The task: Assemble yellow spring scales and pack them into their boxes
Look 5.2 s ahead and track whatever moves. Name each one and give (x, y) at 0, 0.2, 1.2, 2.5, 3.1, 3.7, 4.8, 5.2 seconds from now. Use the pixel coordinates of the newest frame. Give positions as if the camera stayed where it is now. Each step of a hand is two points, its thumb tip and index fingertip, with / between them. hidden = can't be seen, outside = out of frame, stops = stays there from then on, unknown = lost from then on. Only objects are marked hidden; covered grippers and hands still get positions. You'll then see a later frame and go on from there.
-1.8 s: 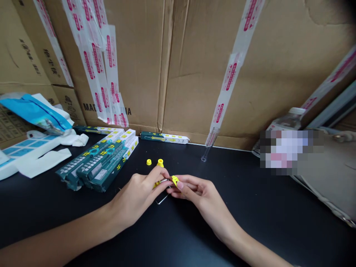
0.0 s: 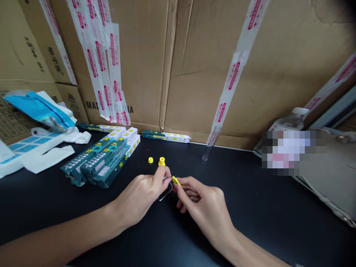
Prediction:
right hand: (175, 185)/(170, 185) (174, 185)/(170, 185) (177, 183)/(172, 179) (176, 181)/(175, 183) (175, 185)/(175, 190) stops

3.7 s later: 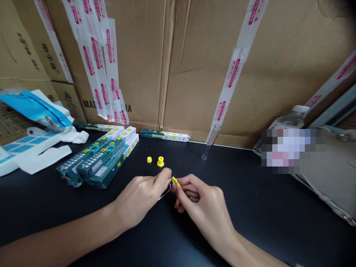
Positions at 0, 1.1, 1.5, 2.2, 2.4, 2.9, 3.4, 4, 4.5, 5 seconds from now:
right hand: (174, 185)/(173, 191) (175, 185)/(174, 191) (173, 184)/(173, 191) (173, 185)/(170, 188) (171, 183)/(170, 188) (172, 182)/(170, 186) (171, 182)/(170, 191) (172, 184)/(170, 191) (171, 181)/(173, 181) (172, 185)/(175, 181)

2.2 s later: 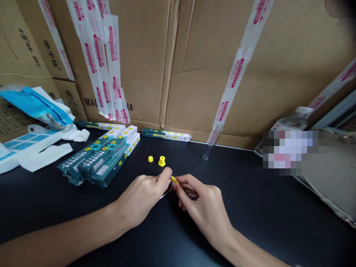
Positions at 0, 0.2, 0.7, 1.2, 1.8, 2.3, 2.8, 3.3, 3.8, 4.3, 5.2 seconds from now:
flat yellow plastic strip: (175, 180) (175, 180) (176, 180) (176, 181) (175, 182) (177, 178) (179, 179) (185, 178) (170, 156) (154, 139) (147, 143)
metal spring with yellow fittings: hidden hidden hidden hidden hidden (161, 178) (166, 177) (172, 177) hidden hidden (142, 160)
left hand: (166, 183)/(169, 181) (167, 184)/(170, 184) (171, 179)/(170, 181) (168, 180)/(170, 183) (166, 184)/(170, 182) (170, 181)/(170, 181) (171, 177)/(172, 186) (170, 174)/(166, 188) (161, 158)/(159, 168) (150, 142)/(151, 155) (152, 144)/(151, 151)
right hand: (175, 185)/(172, 188) (173, 183)/(172, 188) (174, 182)/(171, 186) (173, 182)/(172, 190) (174, 183)/(172, 191) (173, 181)/(175, 181) (175, 185)/(177, 181) (182, 179)/(180, 177) (182, 173)/(185, 182) (183, 175)/(179, 177) (184, 177)/(177, 176)

